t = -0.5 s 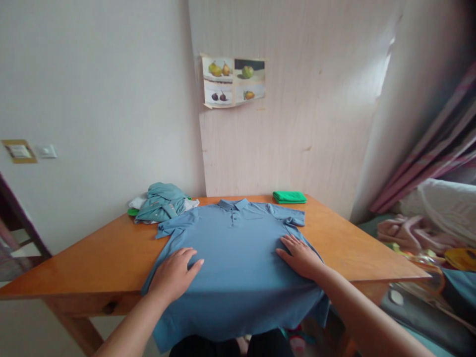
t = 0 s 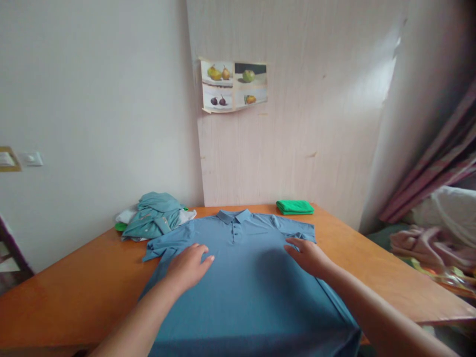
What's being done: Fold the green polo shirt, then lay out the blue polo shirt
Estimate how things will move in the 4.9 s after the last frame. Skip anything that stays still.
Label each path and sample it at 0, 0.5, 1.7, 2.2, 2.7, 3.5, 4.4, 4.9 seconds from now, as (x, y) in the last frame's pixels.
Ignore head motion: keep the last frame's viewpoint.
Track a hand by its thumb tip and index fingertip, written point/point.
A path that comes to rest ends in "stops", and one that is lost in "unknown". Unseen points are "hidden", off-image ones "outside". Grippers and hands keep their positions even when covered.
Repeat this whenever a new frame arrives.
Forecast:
blue polo shirt: (242, 278) (241, 271) (240, 270) (238, 270) (239, 270) (237, 269) (228, 267) (228, 272)
left hand: (211, 257)/(209, 255) (225, 247)/(223, 243) (226, 248)/(225, 243) (226, 249)/(225, 244) (226, 249)/(225, 244) (227, 249)/(225, 244) (221, 240)/(219, 236) (222, 242)/(220, 238)
right hand: (285, 247)/(284, 242) (269, 224)/(269, 224) (250, 220)/(251, 220) (249, 218)/(250, 219) (258, 217)/(260, 217) (249, 222)/(254, 217) (211, 218)/(211, 214) (213, 219)/(214, 215)

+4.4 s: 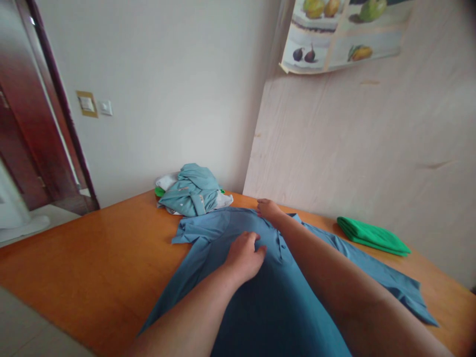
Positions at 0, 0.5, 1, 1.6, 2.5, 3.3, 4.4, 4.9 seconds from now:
blue polo shirt: (268, 288) (265, 291) (270, 292) (277, 301) (277, 301) (277, 301) hidden hidden
left hand: (264, 247)/(260, 239) (266, 250)/(262, 242) (263, 250)/(262, 243) (266, 259)/(263, 250) (268, 254)/(258, 245) (236, 245)/(224, 232) unknown
right hand: (251, 211)/(251, 205) (253, 212)/(254, 207) (261, 214)/(262, 210) (306, 272)/(313, 256) (303, 266)/(311, 252) (304, 268)/(310, 253) (303, 271)/(309, 255) (303, 271)/(309, 256)

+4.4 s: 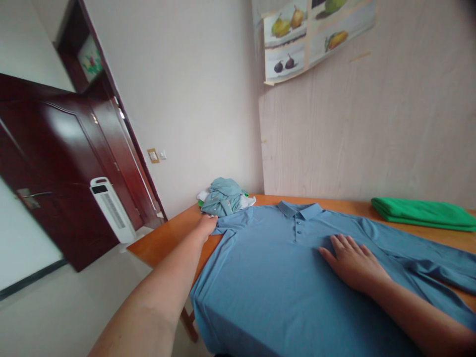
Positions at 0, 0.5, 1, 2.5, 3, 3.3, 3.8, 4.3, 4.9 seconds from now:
blue polo shirt: hidden hidden (288, 267) (293, 269) (293, 270) (292, 271) (293, 273) (292, 276) (292, 272)

